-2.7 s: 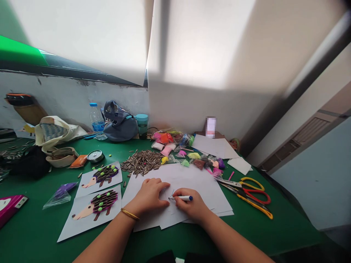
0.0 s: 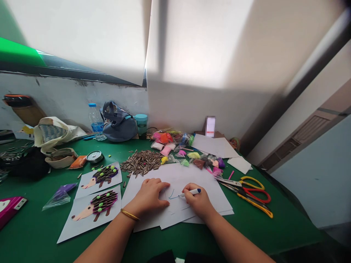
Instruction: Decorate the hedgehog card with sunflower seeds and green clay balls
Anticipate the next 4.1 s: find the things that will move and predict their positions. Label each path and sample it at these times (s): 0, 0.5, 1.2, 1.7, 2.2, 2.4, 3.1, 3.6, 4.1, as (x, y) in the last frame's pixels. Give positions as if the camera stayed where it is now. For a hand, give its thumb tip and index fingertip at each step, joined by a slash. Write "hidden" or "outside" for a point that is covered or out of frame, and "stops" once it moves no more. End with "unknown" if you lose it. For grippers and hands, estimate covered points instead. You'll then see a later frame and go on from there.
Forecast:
right hand: (186, 190)/(183, 194) (182, 189)/(180, 189) (181, 190)/(179, 188) (182, 190)/(179, 188) (184, 188)/(181, 189) (184, 188)/(181, 189) (183, 188)/(181, 190) (186, 191)/(183, 194) (186, 187)/(183, 189)

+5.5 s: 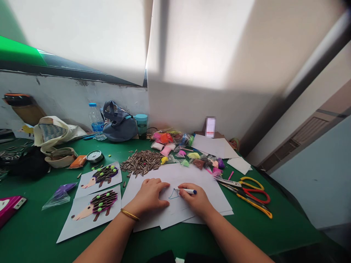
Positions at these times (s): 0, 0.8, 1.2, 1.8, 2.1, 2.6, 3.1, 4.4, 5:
white marker pen with blue end: (186, 190) (185, 188) (190, 184) (202, 186) (204, 190) (206, 191) (200, 194) (200, 195) (207, 191)
right hand: (181, 190)/(178, 188) (181, 188)/(178, 184) (186, 184)/(184, 180) (197, 184)/(195, 183) (200, 187)/(197, 189) (201, 187)/(198, 190) (195, 190)/(192, 192) (195, 193)/(192, 195) (203, 189)/(199, 192)

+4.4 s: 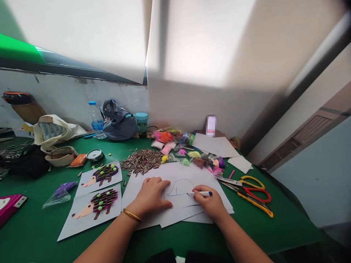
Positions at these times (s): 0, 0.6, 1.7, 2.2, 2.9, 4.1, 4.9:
white marker pen with blue end: (200, 194) (207, 190) (209, 190) (201, 193) (206, 191) (198, 194) (195, 196)
right hand: (195, 191)/(193, 193) (203, 188)/(200, 191) (205, 186)/(202, 190) (197, 191)/(194, 190) (203, 189)/(201, 192) (194, 192)/(192, 195) (191, 194)/(189, 197)

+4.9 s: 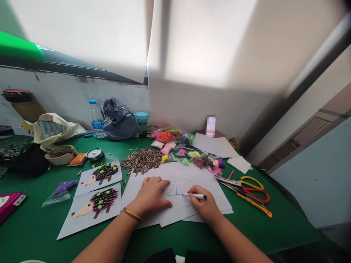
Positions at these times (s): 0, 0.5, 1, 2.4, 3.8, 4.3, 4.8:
white marker pen with blue end: (195, 196) (195, 197) (196, 197) (196, 195) (200, 195) stops
right hand: (191, 194)/(189, 196) (191, 196)/(188, 199) (191, 196)/(189, 199) (192, 193)/(190, 196) (196, 193)/(194, 197) stops

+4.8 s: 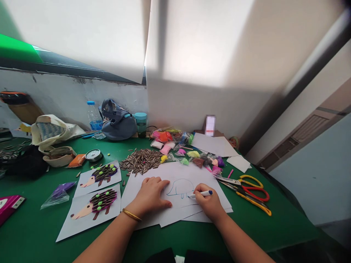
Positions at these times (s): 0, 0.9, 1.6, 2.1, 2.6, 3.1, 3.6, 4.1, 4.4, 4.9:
white marker pen with blue end: (201, 194) (202, 193) (186, 185) (185, 185) (186, 186) (188, 185) (188, 186) (188, 186) (188, 187) (186, 188)
right hand: (197, 192)/(196, 196) (198, 189)/(196, 193) (183, 184)/(181, 184) (183, 184)/(180, 184) (183, 184)/(181, 184) (185, 183)/(183, 184) (185, 185)/(183, 186) (186, 184)/(183, 185) (186, 185)/(183, 186) (184, 187)/(181, 188)

